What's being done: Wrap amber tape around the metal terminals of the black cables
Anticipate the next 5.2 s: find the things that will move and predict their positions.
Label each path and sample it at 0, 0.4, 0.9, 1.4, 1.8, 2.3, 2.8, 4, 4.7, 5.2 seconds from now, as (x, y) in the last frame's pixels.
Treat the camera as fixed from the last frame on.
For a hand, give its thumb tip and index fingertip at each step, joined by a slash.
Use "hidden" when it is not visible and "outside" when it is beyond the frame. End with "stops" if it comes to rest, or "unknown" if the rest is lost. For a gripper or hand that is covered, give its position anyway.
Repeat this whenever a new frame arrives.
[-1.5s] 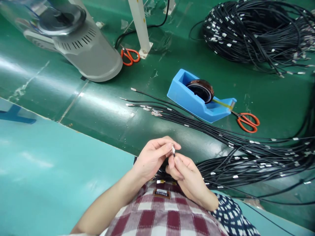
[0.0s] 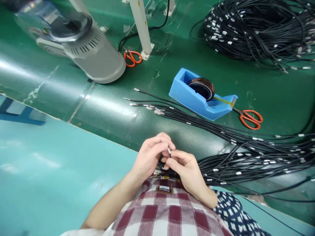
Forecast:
black cable with metal terminal: (170, 155) (156, 158) (164, 155) (169, 165) hidden hidden hidden hidden hidden hidden
black cable with metal terminal: hidden hidden hidden (186, 125) (190, 144) (194, 140) (197, 145) (196, 146) (194, 149) (194, 150)
left hand: (168, 142)/(173, 149) (155, 136)/(158, 146) (158, 144)/(158, 149) (169, 153)/(167, 159) (176, 131)/(174, 132) (199, 149)/(197, 153) (198, 151)/(197, 156) (199, 153)/(194, 158) (200, 156)/(192, 159) (200, 155)/(192, 159)
right hand: (166, 160)/(164, 156) (160, 168)/(161, 158) (167, 162)/(164, 164) (196, 127)/(197, 128) (200, 145)/(199, 148) (200, 140)/(192, 141) (202, 143)/(197, 141) (200, 146)/(198, 148) (229, 102)/(229, 105) (234, 104)/(234, 108)

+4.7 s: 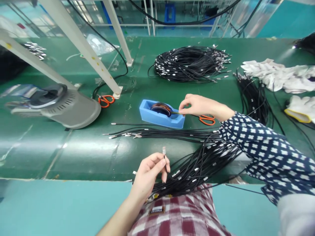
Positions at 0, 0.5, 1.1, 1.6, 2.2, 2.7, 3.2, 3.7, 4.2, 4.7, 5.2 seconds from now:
black cable with metal terminal: (164, 156) (165, 157) (165, 156) (165, 154) (160, 152) (156, 153) (158, 152) (163, 155) stops
piece of amber tape: hidden hidden hidden (188, 115) (172, 156) (167, 146) (169, 151) (163, 152) stops
left hand: (168, 159)/(167, 164) (168, 158)/(166, 165) (168, 158)/(167, 164) (167, 158)/(167, 157) (170, 153)/(168, 154) (166, 153)/(163, 159) (161, 153)/(157, 146) (163, 155)/(164, 144) (163, 156)/(164, 144) (164, 157)/(164, 145) (160, 150)/(160, 153)
right hand: (180, 113)/(182, 114) (184, 113)/(186, 116) (187, 114)/(189, 117) (188, 120)/(190, 121) (173, 151)/(174, 159) (173, 143)/(167, 149) (169, 152)/(170, 153) (164, 151)/(165, 154) (163, 151)/(165, 154) (162, 151)/(166, 154) (161, 154)/(166, 156)

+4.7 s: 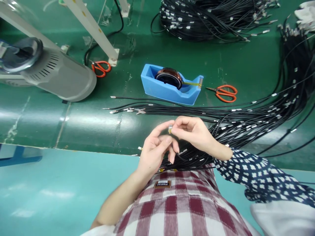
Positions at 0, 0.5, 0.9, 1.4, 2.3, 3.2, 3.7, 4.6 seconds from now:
black cable with metal terminal: (171, 135) (170, 135) (170, 134) (170, 134) (170, 137) (177, 148) (171, 140) (171, 142)
piece of amber tape: (170, 131) (169, 132) (169, 132) (170, 131) (170, 133) (176, 144) (171, 138) hidden
left hand: (172, 136)/(173, 122) (167, 129)/(167, 132) (174, 136)/(168, 141) (173, 136)/(172, 140) (175, 138)/(173, 138) (178, 148)/(181, 153) (172, 141)/(174, 149) (176, 139)/(174, 146)
right hand: (170, 130)/(174, 133) (169, 133)/(174, 136) (172, 132)/(172, 134) (171, 131)/(171, 132) (170, 134)/(174, 134) (176, 147)/(174, 144) (173, 129)/(173, 133) (171, 135)/(170, 139)

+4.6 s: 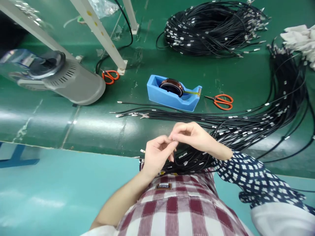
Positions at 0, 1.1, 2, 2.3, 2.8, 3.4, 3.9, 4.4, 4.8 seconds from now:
black cable with metal terminal: (173, 144) (164, 157) hidden hidden hidden hidden hidden hidden hidden
left hand: (177, 142)/(175, 149) (162, 145)/(159, 152) (182, 143)/(179, 145) (182, 143)/(183, 149) (180, 139)/(184, 145) stops
right hand: (172, 138)/(172, 141) (185, 121)/(187, 121) (187, 138)/(186, 142) (179, 139)/(179, 141) (203, 91)/(200, 92) (195, 91)/(197, 95) (200, 95)/(204, 97) stops

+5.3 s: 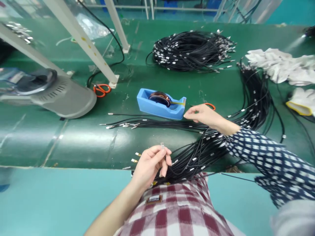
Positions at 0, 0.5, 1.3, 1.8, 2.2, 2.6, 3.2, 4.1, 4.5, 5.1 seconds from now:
piece of amber tape: (185, 117) (171, 149) (169, 144) (164, 147) (164, 146) (165, 146) (163, 147) (162, 145) stops
left hand: (167, 149)/(170, 155) (170, 148)/(168, 152) (162, 147)/(160, 141) (163, 149)/(164, 139) (164, 149)/(165, 138) (164, 149)/(165, 138) (164, 150)/(166, 139) (159, 145)/(158, 146) (159, 145)/(159, 147) (165, 150)/(159, 154)
right hand: (183, 119)/(184, 121) (172, 146)/(171, 153) (168, 145)/(170, 147) (164, 146)/(167, 149) (163, 146)/(167, 148) (165, 147)/(167, 149) (163, 146)/(167, 149) (165, 141)/(163, 145) (162, 146)/(163, 148) (162, 147)/(162, 149)

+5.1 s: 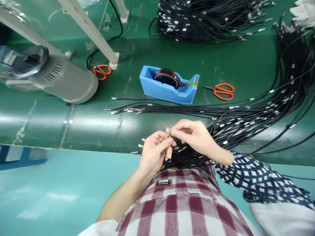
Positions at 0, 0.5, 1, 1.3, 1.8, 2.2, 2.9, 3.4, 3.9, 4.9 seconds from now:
black cable with metal terminal: (169, 135) (170, 136) (170, 135) (170, 136) (170, 137) (167, 136) (169, 136) (170, 137) (165, 137) (167, 145)
left hand: (174, 137)/(167, 141) (172, 137)/(170, 143) (175, 137)/(170, 140) (174, 138)/(171, 142) (173, 137)/(176, 142) (168, 137)/(172, 143) (171, 137)/(171, 143) (173, 136)/(176, 142) (164, 130)/(161, 140) (159, 131)/(160, 137)
right hand: (170, 133)/(171, 135) (169, 133)/(171, 135) (169, 134)/(173, 135) (171, 134)/(174, 136) (169, 136)/(171, 135) (170, 125)/(172, 129) (163, 127)/(166, 130) (165, 133)/(171, 140) (167, 136)/(169, 142) (173, 124)/(172, 126)

